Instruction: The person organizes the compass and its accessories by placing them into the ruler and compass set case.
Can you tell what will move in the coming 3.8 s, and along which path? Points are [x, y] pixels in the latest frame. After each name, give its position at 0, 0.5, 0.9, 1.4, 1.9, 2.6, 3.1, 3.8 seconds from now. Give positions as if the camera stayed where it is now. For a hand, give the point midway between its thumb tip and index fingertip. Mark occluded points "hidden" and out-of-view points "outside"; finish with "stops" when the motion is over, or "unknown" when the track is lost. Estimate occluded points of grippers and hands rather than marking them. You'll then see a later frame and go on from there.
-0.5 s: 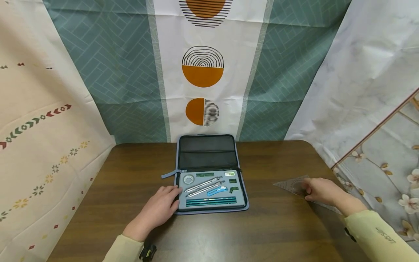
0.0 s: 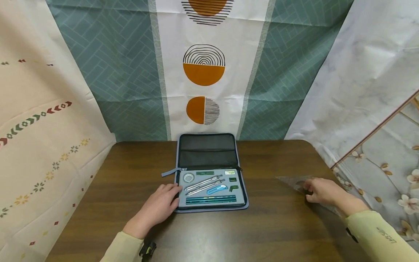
clear plastic triangle ruler: [304, 187] [302, 182] [298, 179] [296, 171] [296, 171] [293, 170] [289, 169] [277, 161]
left hand: [178, 195] [178, 195] [178, 195] [178, 196] [177, 185] [173, 159] [172, 154] [177, 154]
right hand: [305, 194] [304, 190] [299, 188] [300, 182] [303, 177] [303, 172] [298, 172] [287, 165]

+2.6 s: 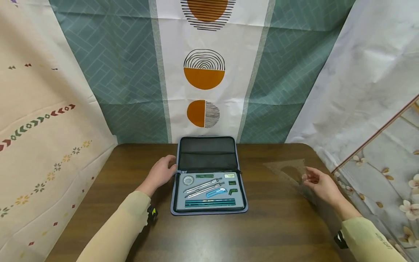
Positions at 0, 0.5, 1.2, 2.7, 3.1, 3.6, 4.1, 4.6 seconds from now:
clear plastic triangle ruler: [293, 173] [289, 173] [277, 165] [220, 147] [214, 144] [209, 142] [207, 143] [207, 147]
right hand: [303, 176] [298, 176] [286, 168] [237, 145] [228, 142] [221, 140] [220, 141] [219, 144]

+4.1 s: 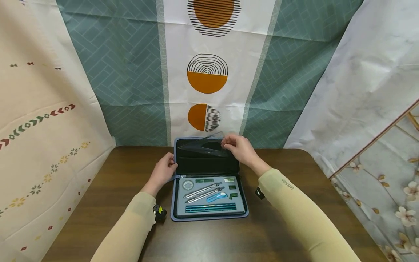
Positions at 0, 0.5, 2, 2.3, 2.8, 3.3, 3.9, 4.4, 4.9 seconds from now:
clear plastic triangle ruler: [209, 146] [208, 151] [207, 161] [207, 161] [207, 161] [209, 163] hidden hidden hidden
blue zippered compass set case: [208, 178] [209, 178] [209, 178] [209, 178] [209, 179] [209, 181] [209, 188] [210, 196] [209, 197]
left hand: [174, 162] [174, 162] [174, 162] [176, 159] [176, 157] [177, 154] [179, 164] [187, 187] [194, 211]
right hand: [221, 145] [220, 148] [217, 158] [218, 158] [219, 159] [226, 168] [240, 177] [243, 183] [232, 203]

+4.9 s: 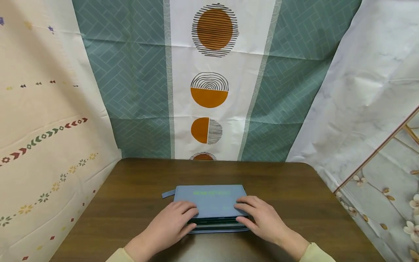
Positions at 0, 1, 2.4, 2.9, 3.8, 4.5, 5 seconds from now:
right hand: [233, 214] [233, 224] [243, 187] [243, 187] [247, 191] [249, 197] [253, 205]

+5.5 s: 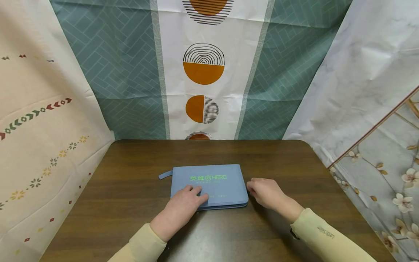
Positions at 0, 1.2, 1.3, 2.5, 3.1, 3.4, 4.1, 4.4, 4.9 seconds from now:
left hand: [197, 201] [198, 202] [198, 202] [206, 209] [217, 225] [211, 220] [210, 207] [214, 207] [214, 206]
right hand: [252, 194] [246, 213] [243, 213] [236, 206] [241, 191] [240, 184] [234, 170] [232, 169] [231, 173]

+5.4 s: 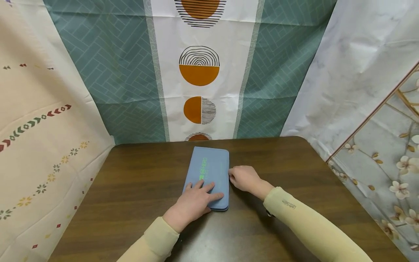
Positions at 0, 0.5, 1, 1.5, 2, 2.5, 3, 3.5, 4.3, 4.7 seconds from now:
blue zippered compass set case: [208, 178] [208, 177] [207, 178] [207, 178] [207, 177] [206, 176] [206, 176] [199, 175] [193, 176] [192, 176]
left hand: [215, 204] [214, 205] [214, 204] [214, 205] [210, 202] [203, 200] [204, 207] [209, 199] [213, 196] [213, 197]
right hand: [231, 179] [231, 191] [231, 200] [229, 211] [227, 211] [232, 209] [242, 197] [239, 180] [230, 168] [232, 172]

